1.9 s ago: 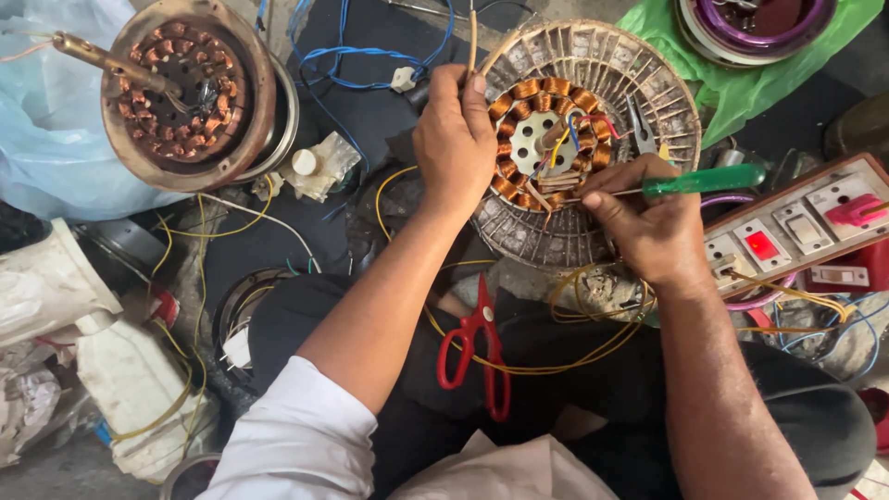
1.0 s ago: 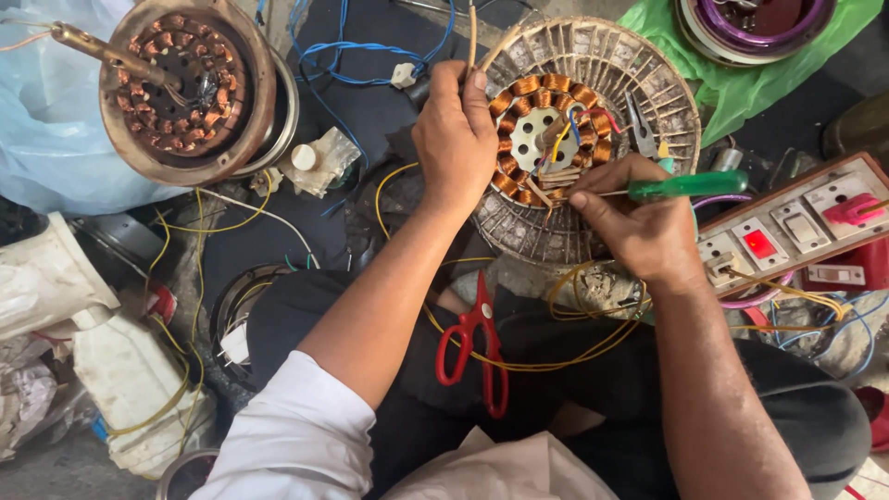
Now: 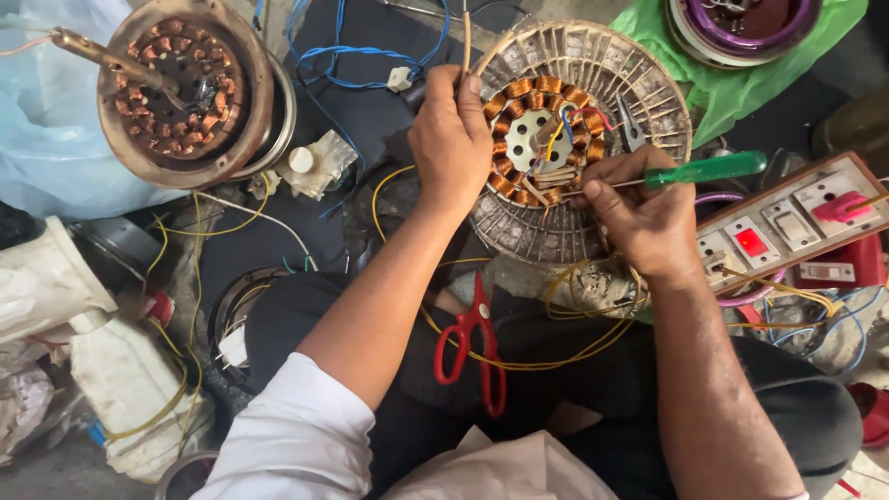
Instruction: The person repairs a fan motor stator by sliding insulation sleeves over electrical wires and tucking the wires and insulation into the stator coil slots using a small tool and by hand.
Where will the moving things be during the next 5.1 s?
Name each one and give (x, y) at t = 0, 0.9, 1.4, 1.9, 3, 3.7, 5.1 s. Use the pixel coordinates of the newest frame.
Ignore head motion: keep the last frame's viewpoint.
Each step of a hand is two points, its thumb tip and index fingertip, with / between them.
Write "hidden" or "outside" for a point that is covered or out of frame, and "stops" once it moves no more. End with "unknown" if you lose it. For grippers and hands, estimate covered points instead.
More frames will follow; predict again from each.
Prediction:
green-handled screwdriver: (664, 176) (659, 168) (652, 174) (658, 172) (672, 104) (673, 92) (673, 92)
tan-sleeved test probe on a wire lead: (465, 64) (462, 62) (465, 63) (465, 59) (409, 64) (483, 167) (544, 211)
tan-sleeved test probe on a wire lead: (481, 67) (479, 63) (480, 63) (482, 60) (436, 62) (649, 244) (651, 174)
left hand: (472, 78)/(465, 80) (470, 76)/(462, 78) (471, 75)/(463, 78) (473, 74)/(465, 77) (424, 90)/(436, 93) (476, 181)/(475, 158) (530, 239)/(539, 214)
right hand: (588, 186)/(608, 184) (584, 184)/(606, 181) (580, 189)/(600, 187) (585, 188)/(607, 185) (684, 141)/(698, 112) (651, 277)/(632, 261) (645, 227)/(655, 189)

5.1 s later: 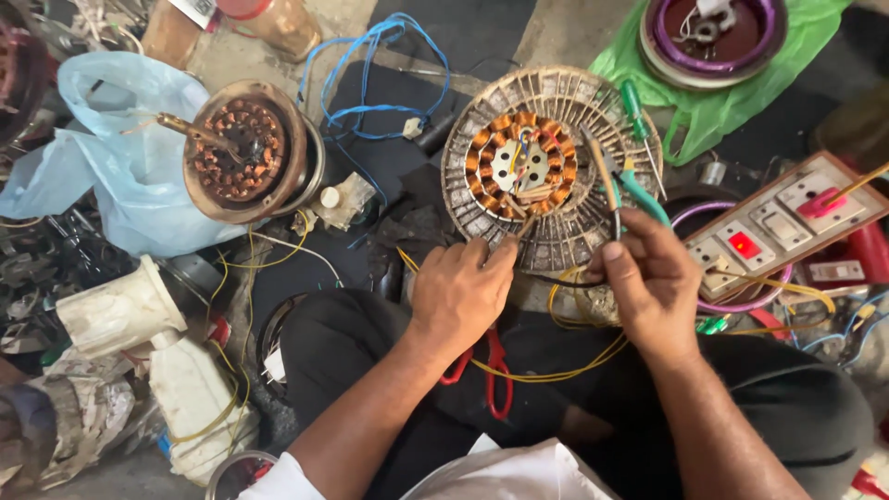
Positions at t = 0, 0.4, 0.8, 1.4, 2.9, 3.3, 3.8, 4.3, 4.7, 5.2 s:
tan-sleeved test probe on a wire lead: (613, 201) (593, 211) (597, 213) (600, 210) (601, 209) (614, 211) (596, 208) (594, 211) (559, 278) (546, 280)
right hand: (613, 248)/(619, 214) (599, 258)/(602, 223) (600, 255)/(600, 223) (601, 254)/(604, 222) (603, 252)/(605, 221) (610, 255)/(615, 223) (596, 251)/(602, 218) (595, 253)/(600, 218) (560, 318)/(567, 290) (545, 323)/(551, 293)

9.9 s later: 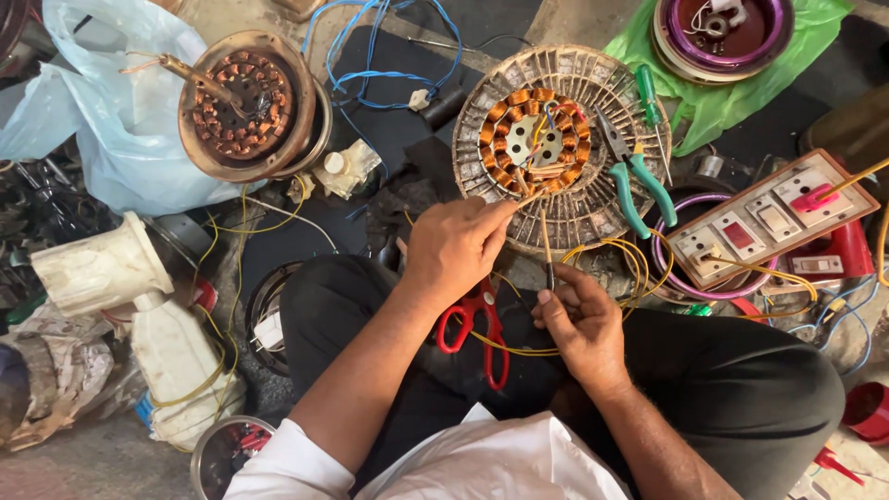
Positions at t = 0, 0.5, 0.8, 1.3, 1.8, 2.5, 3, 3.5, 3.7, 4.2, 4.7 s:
tan-sleeved test probe on a wire lead: (547, 256) (549, 255) (551, 254) (547, 254) (547, 255) (546, 257) (546, 257) (551, 256) (549, 256) (548, 256) (602, 225)
right hand: (544, 297)/(550, 268) (545, 297)/(551, 268) (546, 296)/(552, 268) (543, 297)/(550, 267) (543, 297)/(550, 268) (542, 299)/(550, 269) (542, 299)/(549, 269) (545, 298)/(553, 270) (543, 299)/(551, 269) (543, 299)/(551, 269) (581, 274)/(599, 240)

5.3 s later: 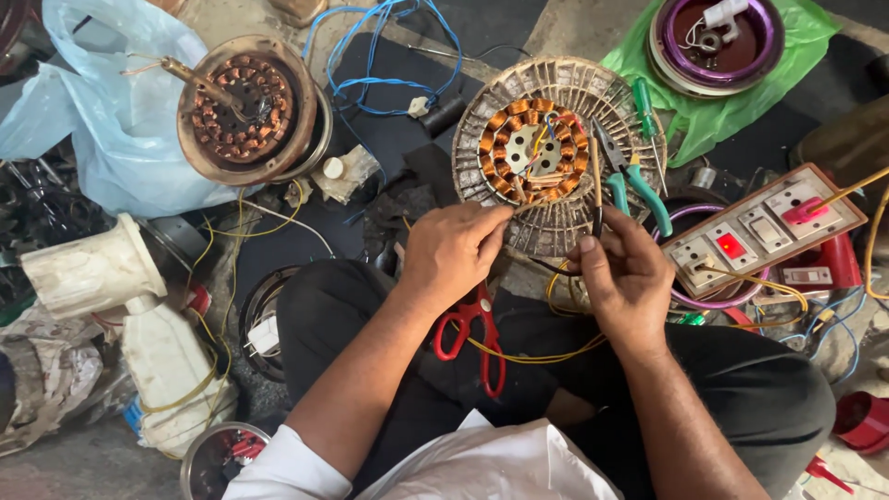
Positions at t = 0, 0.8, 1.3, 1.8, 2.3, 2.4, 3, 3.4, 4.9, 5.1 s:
tan-sleeved test probe on a wire lead: (597, 201) (602, 201) (548, 264) (541, 263) stops
right hand: (587, 243)/(601, 210) (592, 244)/(605, 213) (540, 305)/(549, 275) (536, 305)/(545, 275) stops

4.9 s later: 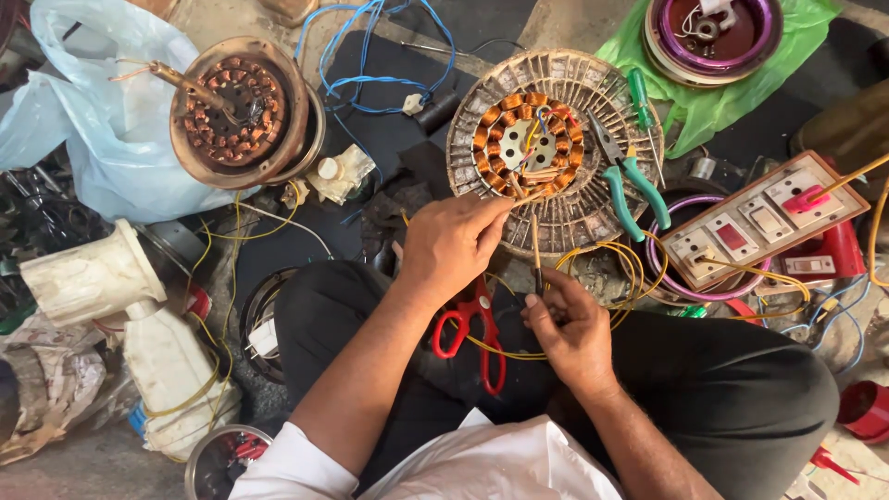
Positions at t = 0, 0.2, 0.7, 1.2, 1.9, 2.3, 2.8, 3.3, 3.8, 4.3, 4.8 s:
green-handled screwdriver: (645, 122) (645, 122) (645, 122) (645, 122) (645, 122) (645, 122) (643, 125) (642, 151) (626, 156) (625, 158) (627, 169)
tan-sleeved test probe on a wire lead: (518, 201) (518, 202) (517, 203) (519, 203) (466, 229) (452, 225) (427, 104) (440, 104) stops
tan-sleeved test probe on a wire lead: (536, 261) (537, 261) (537, 261) (536, 262) (530, 263) (462, 229) (447, 102) (460, 105) stops
left hand: (503, 215)/(508, 202) (502, 216)/(508, 202) (501, 214)/(507, 202) (501, 218)/(508, 199) (472, 245)/(481, 246) (452, 237)/(470, 241) (437, 115)/(455, 124) (447, 117)/(465, 128) stops
right hand: (529, 303)/(539, 272) (530, 303)/(539, 273) (530, 303)/(539, 273) (529, 304)/(539, 274) (510, 311)/(529, 294) (524, 268)/(527, 257) (656, 142)/(669, 136) (605, 170)/(608, 166) (572, 177)/(589, 173) (569, 176)/(587, 173) (567, 187)/(589, 182)

